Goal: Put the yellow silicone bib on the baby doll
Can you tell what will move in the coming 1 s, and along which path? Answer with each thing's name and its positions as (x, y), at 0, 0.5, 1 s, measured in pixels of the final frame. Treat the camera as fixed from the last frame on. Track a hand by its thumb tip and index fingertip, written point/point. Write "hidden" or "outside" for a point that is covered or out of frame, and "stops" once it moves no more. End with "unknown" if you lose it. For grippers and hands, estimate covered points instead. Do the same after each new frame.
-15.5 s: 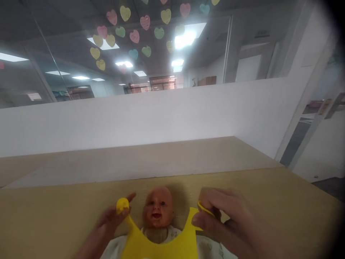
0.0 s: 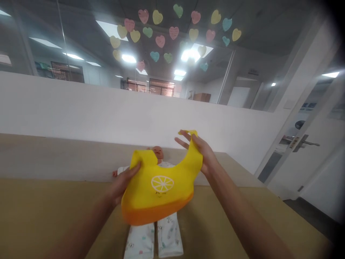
yellow silicone bib: (161, 189) (155, 168) (156, 173)
left hand: (142, 166)/(154, 167) (148, 152)/(150, 154) (149, 155)/(150, 157)
right hand: (191, 134)/(187, 132) (170, 141)/(172, 141) (165, 149)/(164, 152)

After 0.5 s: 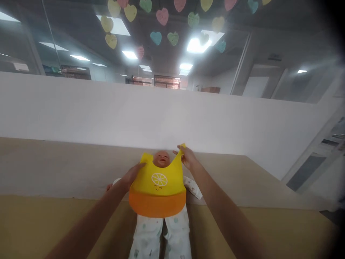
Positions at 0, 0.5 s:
right hand: (178, 145)/(180, 146) (171, 155)/(170, 158)

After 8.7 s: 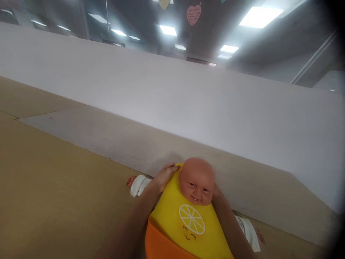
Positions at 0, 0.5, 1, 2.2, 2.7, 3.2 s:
yellow silicone bib: (189, 227) (188, 224) (187, 219) (184, 202) stops
baby doll in white pajamas: hidden (194, 187) (192, 184) (185, 240) stops

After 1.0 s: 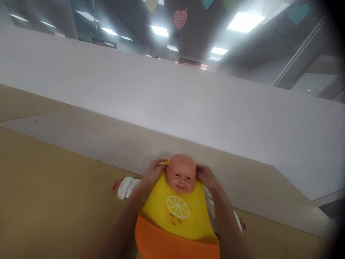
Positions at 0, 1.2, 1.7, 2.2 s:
yellow silicone bib: (176, 214) (175, 199) stops
baby doll in white pajamas: (181, 181) (173, 234) stops
left hand: (167, 167)/(169, 163) (169, 168)/(169, 171) unknown
right hand: (194, 174)/(188, 171) (194, 174)/(190, 175) (215, 200)/(210, 194) (218, 216)/(215, 200)

